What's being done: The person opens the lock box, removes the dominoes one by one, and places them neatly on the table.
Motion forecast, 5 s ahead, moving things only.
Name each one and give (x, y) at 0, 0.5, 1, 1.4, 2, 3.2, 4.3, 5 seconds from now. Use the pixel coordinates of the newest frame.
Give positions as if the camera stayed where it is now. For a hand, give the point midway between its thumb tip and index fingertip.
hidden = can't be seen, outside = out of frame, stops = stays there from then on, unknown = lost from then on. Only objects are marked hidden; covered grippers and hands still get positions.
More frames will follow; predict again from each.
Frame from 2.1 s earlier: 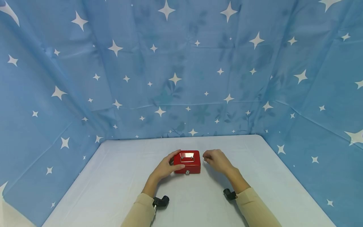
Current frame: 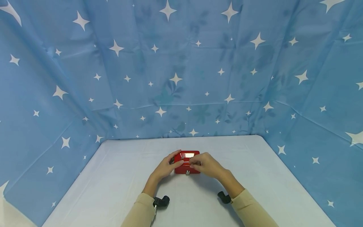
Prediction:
small silver keys on a ring: (191, 166) (189, 171) (189, 173) (189, 173) stops
right hand: (192, 167) (191, 172) (191, 174) (191, 176) (191, 178) (192, 181) (189, 180) (189, 180)

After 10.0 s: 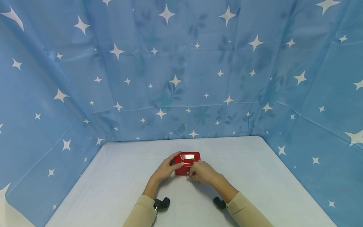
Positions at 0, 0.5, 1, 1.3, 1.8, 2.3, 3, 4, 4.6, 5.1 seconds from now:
left hand: (185, 158) (185, 158) (185, 158) (184, 160) (185, 163) (185, 165) stops
right hand: (192, 181) (191, 179) (191, 171) (191, 169) (193, 167) (196, 166) stops

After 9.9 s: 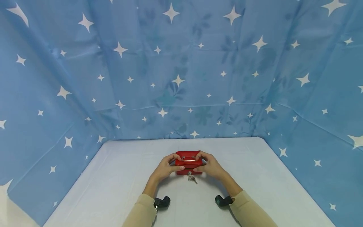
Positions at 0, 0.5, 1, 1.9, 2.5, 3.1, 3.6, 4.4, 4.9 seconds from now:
left hand: (185, 165) (185, 165) (184, 164) (183, 158) (182, 157) (180, 154) (179, 152) (179, 147) (179, 145)
right hand: (198, 165) (198, 165) (198, 164) (198, 159) (198, 156) (199, 155) (199, 152) (199, 147) (199, 144)

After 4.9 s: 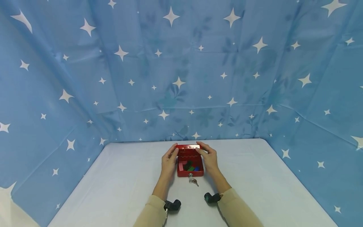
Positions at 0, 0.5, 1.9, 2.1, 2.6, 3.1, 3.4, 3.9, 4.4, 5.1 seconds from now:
left hand: (180, 146) (179, 145) (179, 146) (178, 146) (179, 145) (180, 145) (181, 146) (182, 147) (188, 155) (186, 162)

